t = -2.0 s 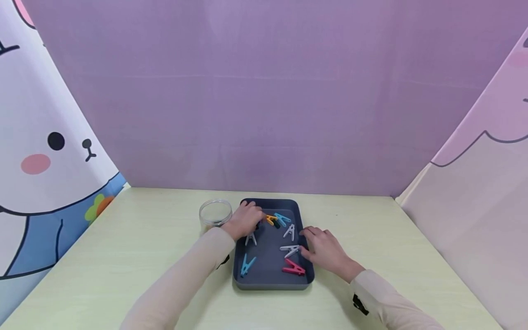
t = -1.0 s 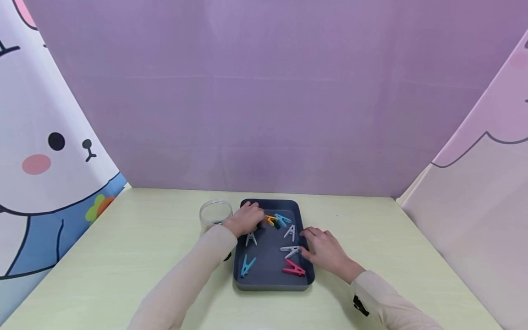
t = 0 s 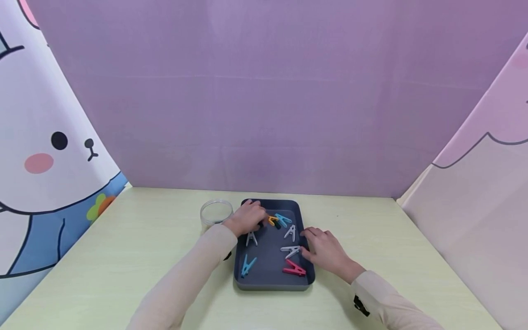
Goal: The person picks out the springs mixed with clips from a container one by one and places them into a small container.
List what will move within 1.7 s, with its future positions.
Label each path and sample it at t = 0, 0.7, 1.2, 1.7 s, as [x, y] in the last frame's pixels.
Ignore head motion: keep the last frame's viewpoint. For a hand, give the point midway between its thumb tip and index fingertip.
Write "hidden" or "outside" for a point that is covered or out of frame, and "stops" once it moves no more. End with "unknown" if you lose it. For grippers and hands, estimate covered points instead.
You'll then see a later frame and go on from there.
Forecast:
small black spring: [262, 223] [264, 219] [262, 212] [257, 208]
left hand: [261, 226] [265, 222] [263, 215] [257, 210]

